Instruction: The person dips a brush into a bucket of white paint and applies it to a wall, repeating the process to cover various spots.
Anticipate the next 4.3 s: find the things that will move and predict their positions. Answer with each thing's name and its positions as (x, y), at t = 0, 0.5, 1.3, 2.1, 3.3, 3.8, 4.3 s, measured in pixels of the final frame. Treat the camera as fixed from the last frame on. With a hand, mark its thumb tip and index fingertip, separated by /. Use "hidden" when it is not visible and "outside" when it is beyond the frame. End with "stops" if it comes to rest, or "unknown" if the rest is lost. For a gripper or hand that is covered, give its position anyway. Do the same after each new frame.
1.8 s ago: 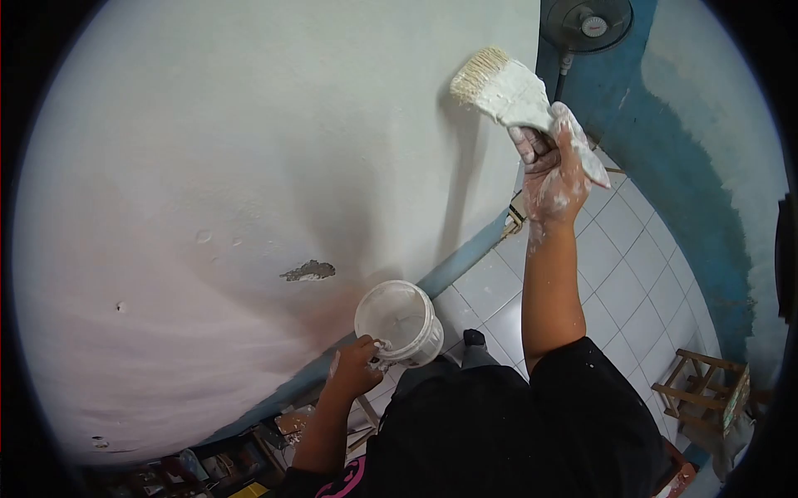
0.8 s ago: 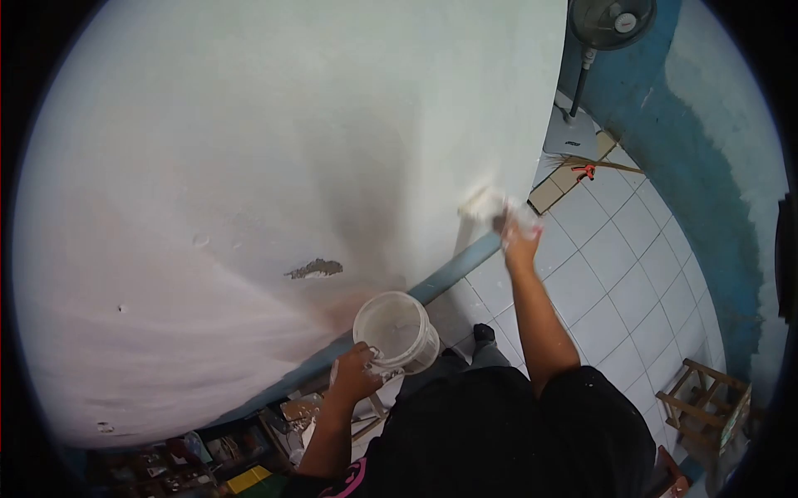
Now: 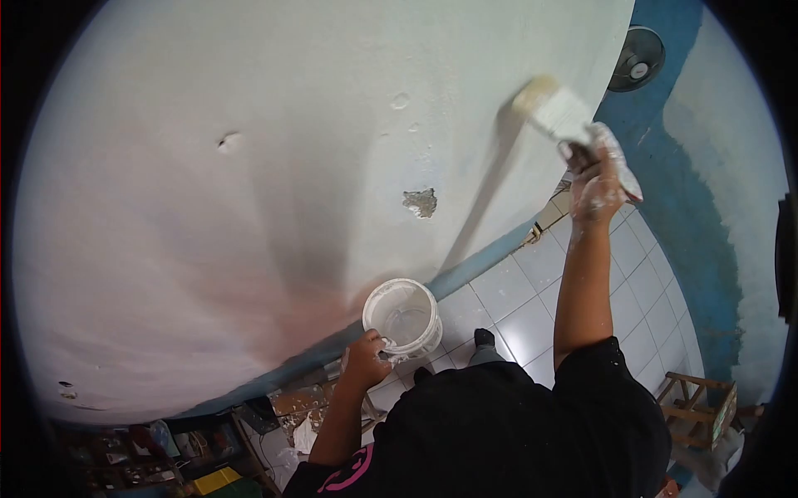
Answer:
wide paint brush: (569, 122) (499, 217) (570, 121) (588, 101) (582, 103) (543, 200) (580, 168)
white plastic paint bucket: (401, 319) (368, 346) (409, 326) (472, 290) (455, 323) (498, 282) (544, 255)
left hand: (391, 359)/(388, 347) (353, 385)/(355, 370) (393, 368)/(390, 353) (463, 334)/(459, 320) (447, 363)/(439, 351) (498, 320)/(488, 307) (554, 291)/(538, 280)
right hand: (596, 147)/(585, 133) (511, 212)/(512, 209) (595, 135)/(584, 127) (605, 127)/(595, 115) (598, 102)/(592, 97) (557, 189)/(548, 187) (591, 167)/(582, 163)

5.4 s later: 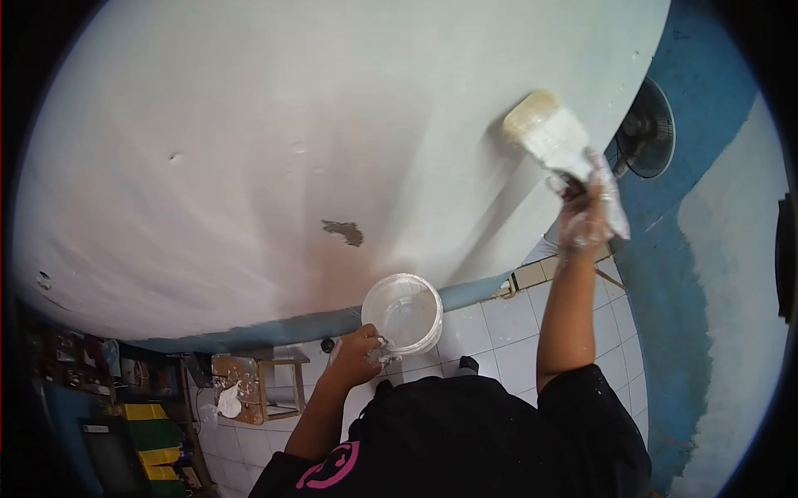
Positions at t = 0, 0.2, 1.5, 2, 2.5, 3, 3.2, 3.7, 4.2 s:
wide paint brush: (564, 149) (475, 266) (468, 228) (497, 200) (334, 279) (288, 320) (227, 285) (283, 316) (257, 279)
white plastic paint bucket: (403, 315) (351, 328) (338, 346) (311, 341) (254, 353) (231, 365) (226, 362) (228, 369) (244, 360)
left hand: (389, 359)/(383, 347) (340, 369)/(335, 357) (328, 385)/(320, 372) (298, 377)/(294, 365) (245, 385)/(242, 373) (223, 392)/(221, 379) (220, 389)/(218, 376) (222, 395)/(219, 383) (237, 388)/(236, 376)
right hand: (589, 181)/(577, 159) (490, 268)/(485, 259) (475, 257)/(475, 245) (501, 220)/(506, 210) (334, 292)/(345, 285) (284, 319)/(288, 316) (225, 297)/(234, 288) (277, 304)/(283, 302) (259, 296)/(260, 287)

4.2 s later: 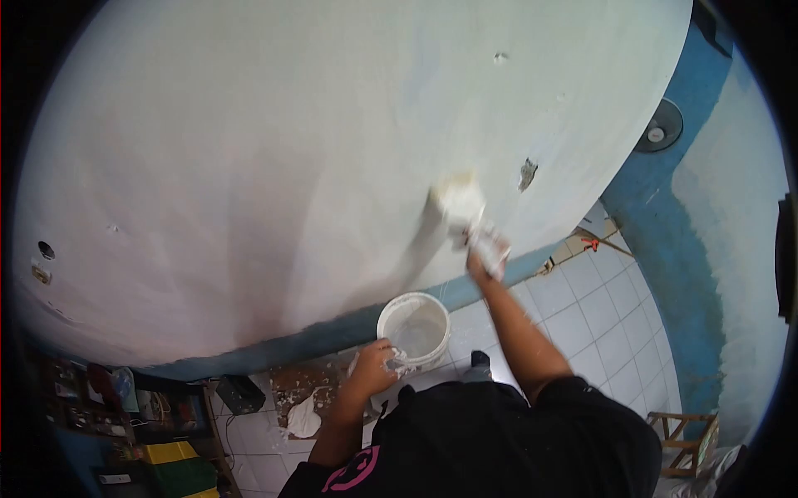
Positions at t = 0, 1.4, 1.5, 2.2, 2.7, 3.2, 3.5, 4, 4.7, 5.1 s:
wide paint brush: (466, 217) (574, 168) (566, 189) (567, 153) (378, 213) (316, 121) (322, 196) (360, 245) (564, 128) outside
white plastic paint bucket: (414, 330) (524, 260) (516, 263) (469, 273) (386, 308) (351, 311) (344, 314) (377, 320) (479, 290) (558, 242)
left hand: (405, 369)/(401, 354) (525, 300)/(516, 289) (520, 302)/(507, 292) (464, 320)/(457, 307) (380, 350)/(373, 340) (345, 355)/(340, 342) (339, 357)/(333, 343) (359, 366)/(360, 349) (467, 336)/(456, 318) (556, 288)/(541, 269)
right hand: (472, 234)/(466, 227) (574, 185)/(574, 177) (566, 204)/(566, 197) (574, 160)/(566, 159) (400, 223)/(384, 207) (342, 167)/(329, 143) (345, 213)/(329, 199) (387, 255)/(358, 244) (580, 157)/(565, 135) outside

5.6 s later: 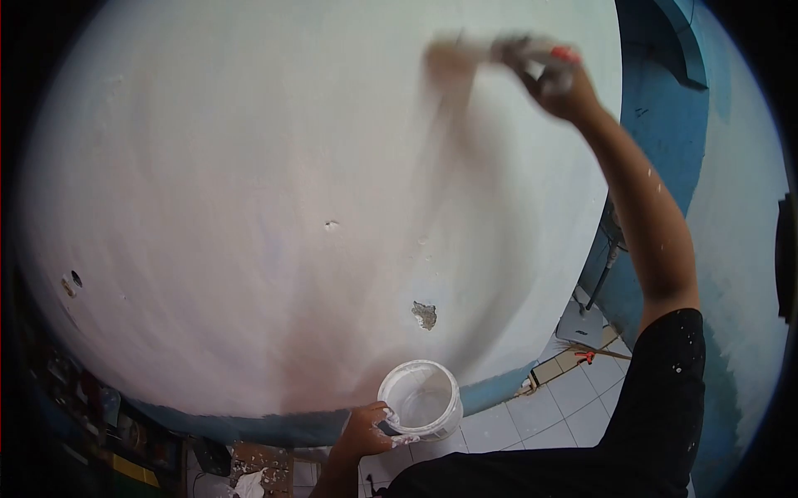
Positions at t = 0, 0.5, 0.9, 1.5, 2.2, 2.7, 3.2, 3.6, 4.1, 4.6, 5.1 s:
wide paint brush: (496, 51) (454, 283) (498, 169) (572, 109) (630, 132) (669, 98) (635, 226) (602, 263) (645, 178) (589, 297) (447, 389)
white plastic paint bucket: (420, 400) (409, 411) (423, 417) (437, 419) (573, 371) (566, 372) (544, 381) (545, 373) (524, 362) (491, 360) (451, 380)
left hand: (410, 439)/(398, 421) (395, 448)/(386, 432) (400, 450)/(398, 433) (413, 455)/(416, 438) (571, 414)/(558, 402) (565, 411)/(554, 400) (544, 416)/(533, 403) (547, 406)/(530, 364) (530, 397)/(511, 360) (489, 395)/(474, 343) (440, 412)/(433, 376)
right hand: (512, 59)/(498, 51) (484, 282)/(463, 277) (517, 205)/(507, 196) (571, 148)/(567, 140) (635, 168)/(630, 159) (668, 134)/(665, 121) (644, 240)/(636, 233) (611, 288)/(608, 279) (638, 212)/(637, 198) (594, 320)/(589, 305) (452, 402)/(452, 389)

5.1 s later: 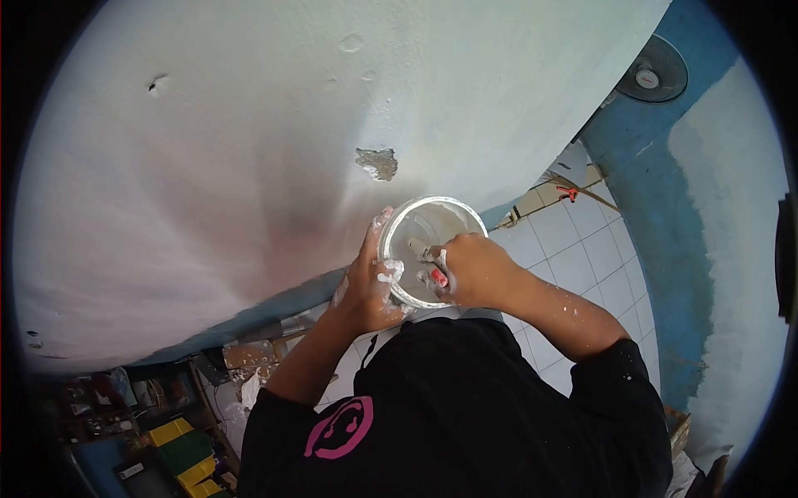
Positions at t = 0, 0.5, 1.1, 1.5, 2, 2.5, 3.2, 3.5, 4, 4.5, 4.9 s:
wide paint brush: (426, 259) (384, 257) (394, 268) (438, 249) (477, 241) (446, 270) (470, 269) (522, 249) (589, 195) (676, 122) (682, 37)
white plastic paint bucket: (431, 251) (392, 260) (405, 264) (445, 255) (456, 253) (464, 261) (480, 261) (515, 249) (523, 225) (543, 194) (550, 195)
left hand: (423, 297)/(405, 251) (377, 307)/(357, 274) (399, 308)/(366, 273) (420, 298)/(409, 283) (433, 295)/(424, 282) (432, 301)/(428, 288) (438, 302)/(432, 275) (482, 292)/(483, 259) (513, 260)/(505, 236) (536, 238)/(533, 214) (542, 241)/(539, 219)
right hand: (437, 278)/(434, 257) (392, 271)/(387, 258) (403, 278)/(409, 262) (424, 262)/(441, 251) (475, 261)/(476, 244) (483, 283)/(481, 278) (495, 294)/(494, 285) (553, 262)/(546, 252) (615, 211)/(603, 200) (690, 208)/(696, 141) (686, 77)/(683, 59)

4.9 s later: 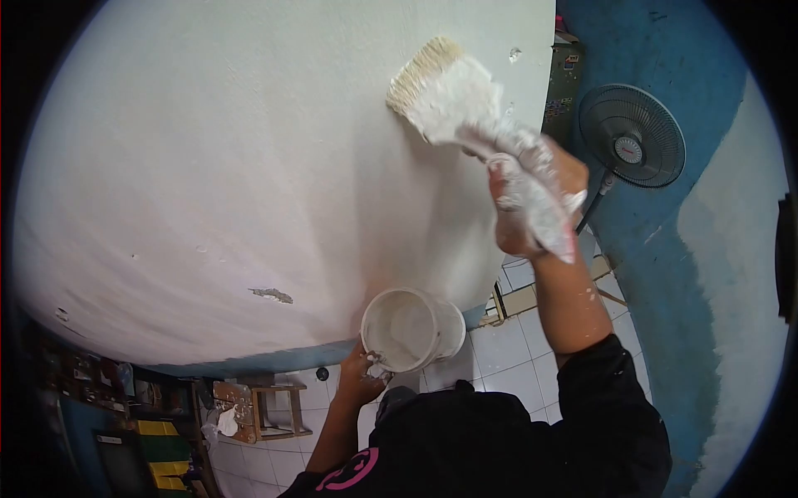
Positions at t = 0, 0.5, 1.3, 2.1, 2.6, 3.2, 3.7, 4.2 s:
wide paint brush: (476, 127) (486, 229) (466, 223) (471, 235) (479, 309) (498, 289) (502, 239) (552, 164)
white plastic paint bucket: (410, 330) (397, 340) (384, 357) (331, 387) (366, 368) (408, 350) (413, 350) (393, 356)
left hand: (391, 370)/(386, 351) (378, 377)/(375, 359) (368, 390)/(364, 373) (329, 414)/(313, 389) (366, 397)/(347, 369) (410, 383)/(393, 355) (414, 385)/(396, 358) (393, 392)/(371, 358)
right hand: (479, 199)/(478, 169) (484, 241)/(480, 233) (466, 236)/(463, 212) (476, 225)/(481, 234) (483, 297)/(482, 292) (492, 298)/(494, 285) (503, 268)/(505, 251) (567, 196)/(557, 169)

